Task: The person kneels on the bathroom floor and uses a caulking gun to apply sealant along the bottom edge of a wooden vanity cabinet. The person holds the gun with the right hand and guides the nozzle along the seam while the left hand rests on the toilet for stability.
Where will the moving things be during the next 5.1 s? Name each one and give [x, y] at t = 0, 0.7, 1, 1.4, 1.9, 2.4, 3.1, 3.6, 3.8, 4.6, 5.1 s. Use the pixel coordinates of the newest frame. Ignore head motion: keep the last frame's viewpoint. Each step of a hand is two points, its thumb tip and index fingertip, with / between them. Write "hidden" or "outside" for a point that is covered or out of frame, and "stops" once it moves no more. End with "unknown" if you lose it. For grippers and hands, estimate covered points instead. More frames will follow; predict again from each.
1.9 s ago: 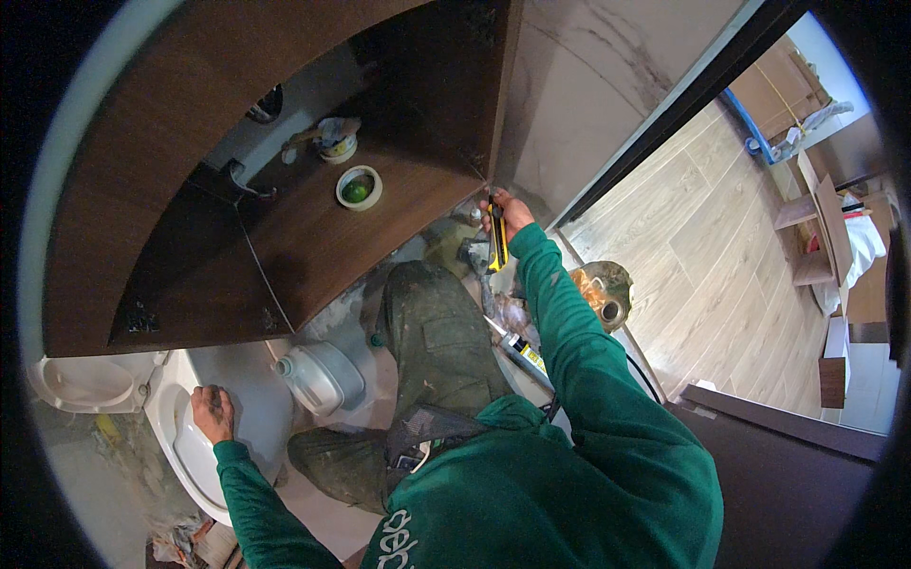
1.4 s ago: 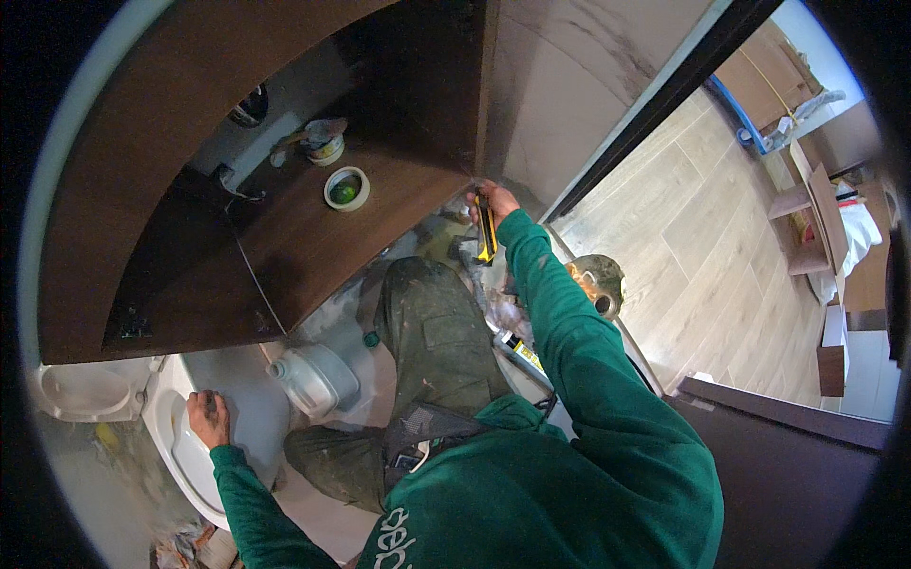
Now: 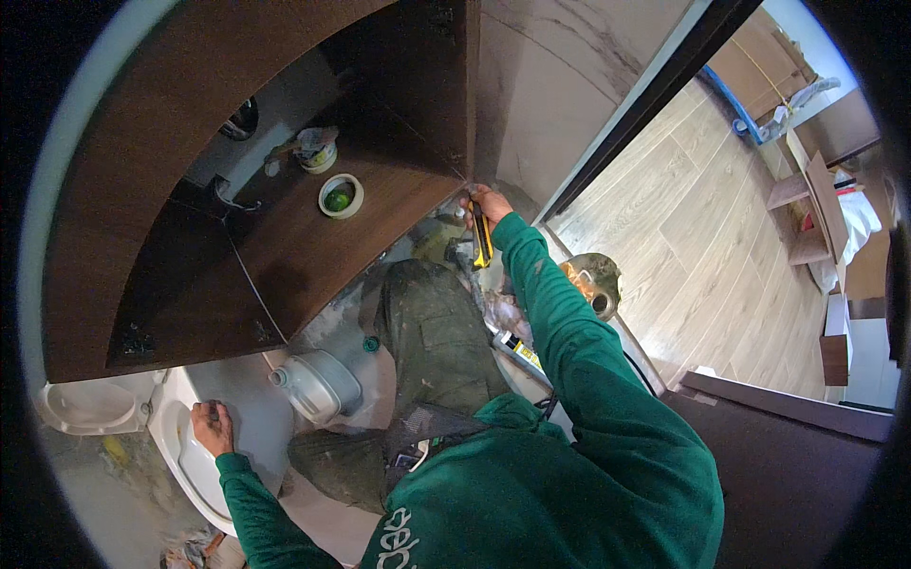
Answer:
yellow and black utility knife: [480, 235] [474, 231] [462, 243] [484, 228] [472, 235] [484, 228] [486, 231] [468, 244] [480, 255] [483, 281] [475, 211]
right hand: [474, 194]/[469, 184] [467, 187]/[464, 178] [455, 205]/[451, 196] [478, 187]/[474, 179] [463, 196]/[455, 189] [476, 191]/[470, 185] [475, 191]/[470, 184] [452, 205]/[444, 203] [463, 217]/[449, 218] [479, 238]/[467, 241] [497, 177]/[485, 179]

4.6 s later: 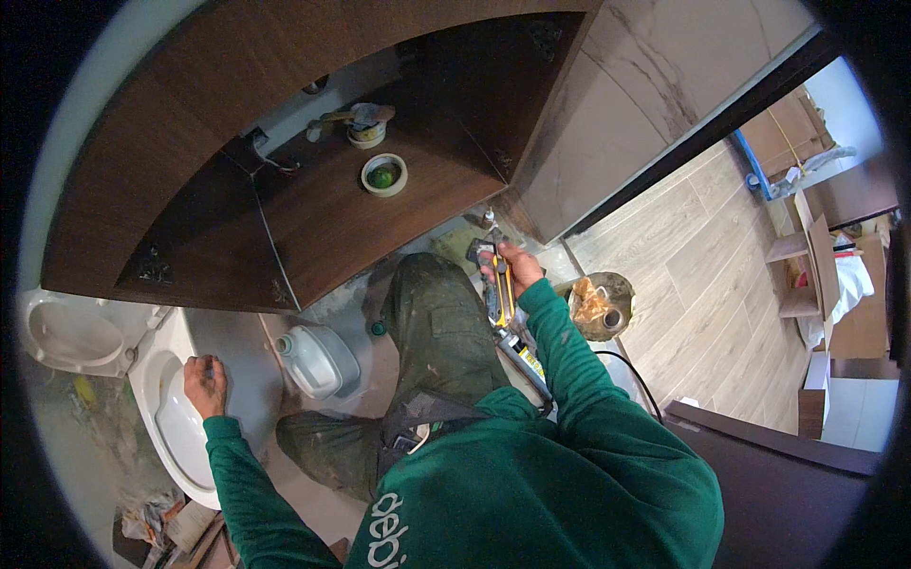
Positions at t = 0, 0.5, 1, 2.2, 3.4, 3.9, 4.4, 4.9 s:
yellow and black utility knife: [503, 287] [502, 220] [512, 224] [515, 233] [501, 237] [508, 237] [506, 245] [503, 249]
right hand: [506, 246]/[493, 246] [528, 192]/[517, 191] [536, 195]/[528, 190] [516, 196]/[506, 192] [503, 200]/[495, 196] [506, 198]/[497, 196] [502, 207]/[495, 203] [499, 211]/[492, 206]

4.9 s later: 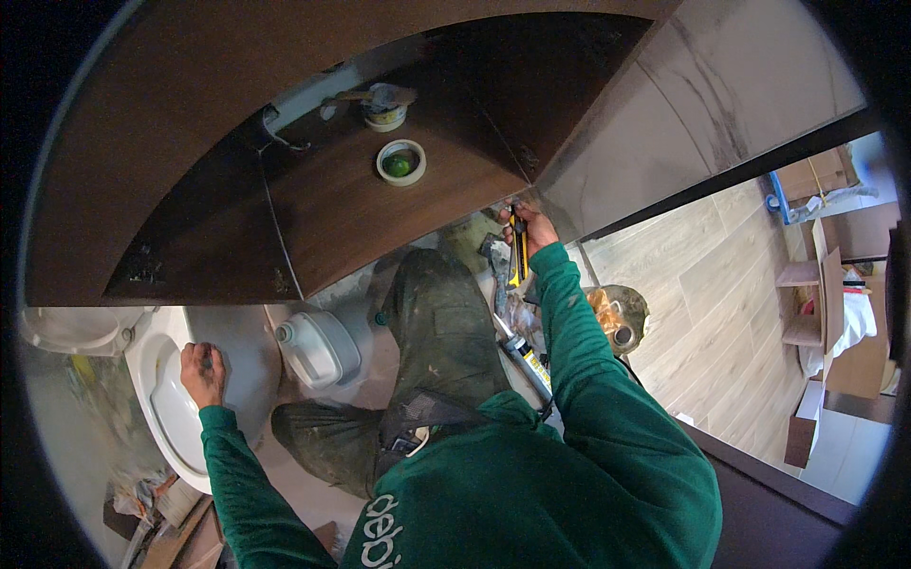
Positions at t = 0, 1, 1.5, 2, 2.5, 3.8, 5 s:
yellow and black utility knife: [518, 249] [512, 250] [500, 258] [504, 250] [506, 257] [494, 257] [485, 255]
right hand: [518, 209]/[511, 202] [513, 210]/[504, 203] [502, 213]/[497, 209] [503, 210]/[496, 207] [505, 214]/[496, 208] [497, 214]/[491, 209] [488, 211]/[482, 208]

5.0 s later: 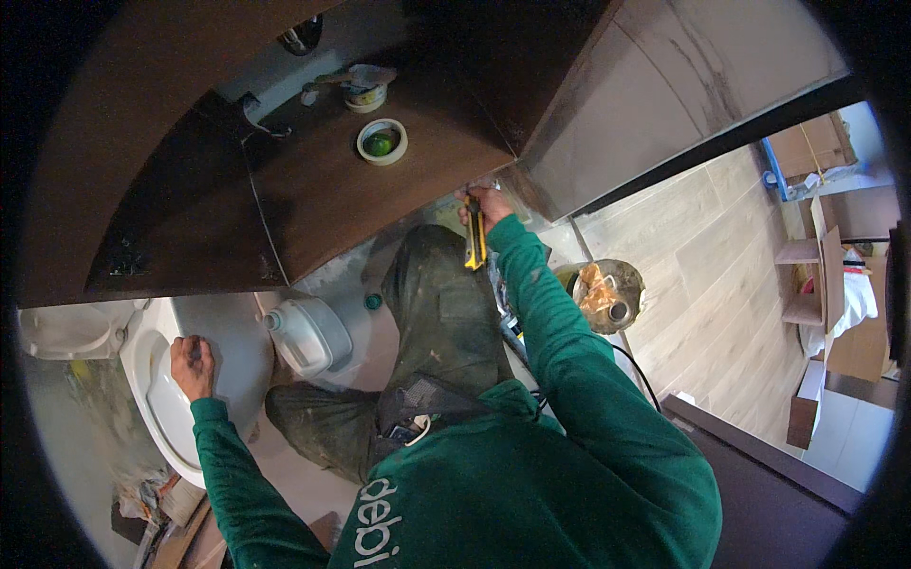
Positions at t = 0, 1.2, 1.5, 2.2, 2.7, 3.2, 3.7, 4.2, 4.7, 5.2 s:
yellow and black utility knife: [474, 233] [487, 238] [483, 234] [480, 235] [474, 238] [453, 247] [474, 216] [496, 198] [504, 199] [514, 202]
right hand: [475, 189]/[469, 186] [485, 193]/[479, 189] [478, 189]/[472, 185] [481, 190]/[477, 187] [472, 193]/[465, 188] [447, 202]/[440, 198] [498, 186]/[487, 180] [525, 174]/[513, 168] [539, 175]/[531, 168] [542, 176]/[533, 165]

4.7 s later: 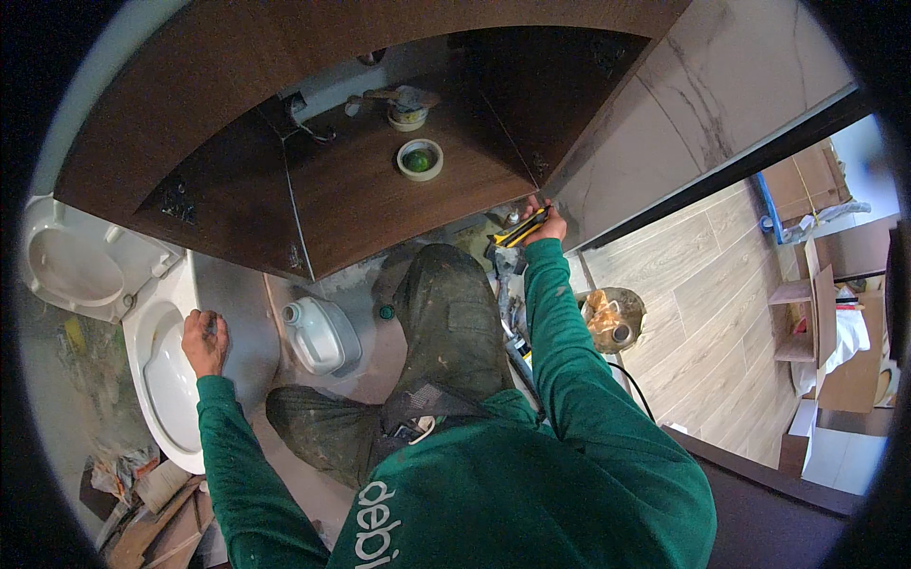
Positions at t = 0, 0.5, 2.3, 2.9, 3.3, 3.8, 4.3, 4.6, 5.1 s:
yellow and black utility knife: [520, 228] [529, 231] [529, 245] [526, 242] [524, 241] [519, 236] stops
right hand: [554, 208]/[547, 201] [556, 209]/[549, 198] [537, 203]/[530, 198] [534, 200]/[526, 197] [531, 202]/[527, 197] [527, 197]/[520, 192] stops

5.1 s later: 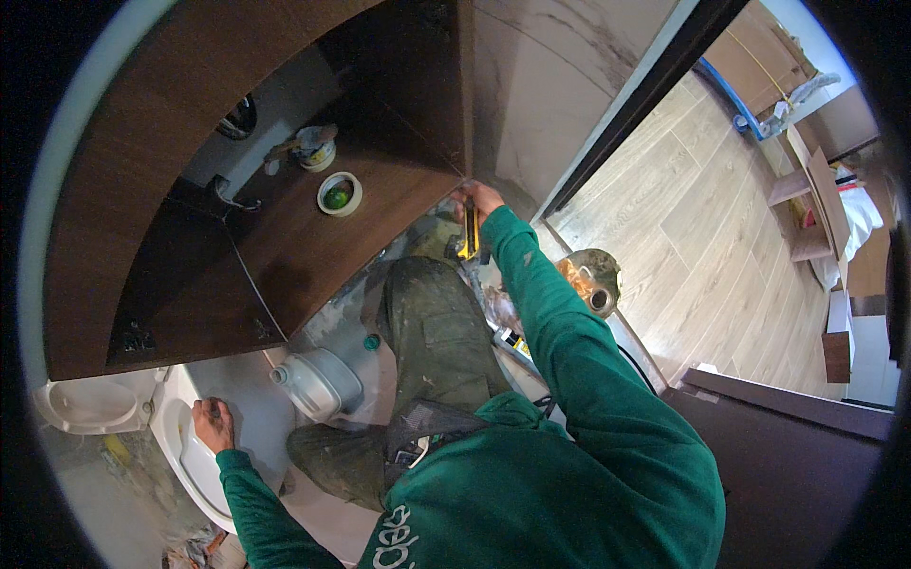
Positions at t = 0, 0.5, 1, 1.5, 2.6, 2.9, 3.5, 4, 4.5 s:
right hand: [466, 188]/[459, 185] [465, 189]/[458, 185] [456, 195]/[452, 190] [462, 191]/[455, 185] [463, 189]/[455, 186] [466, 193]/[459, 188] [460, 191]/[453, 191] [451, 200]/[443, 198] [481, 187]/[474, 182]

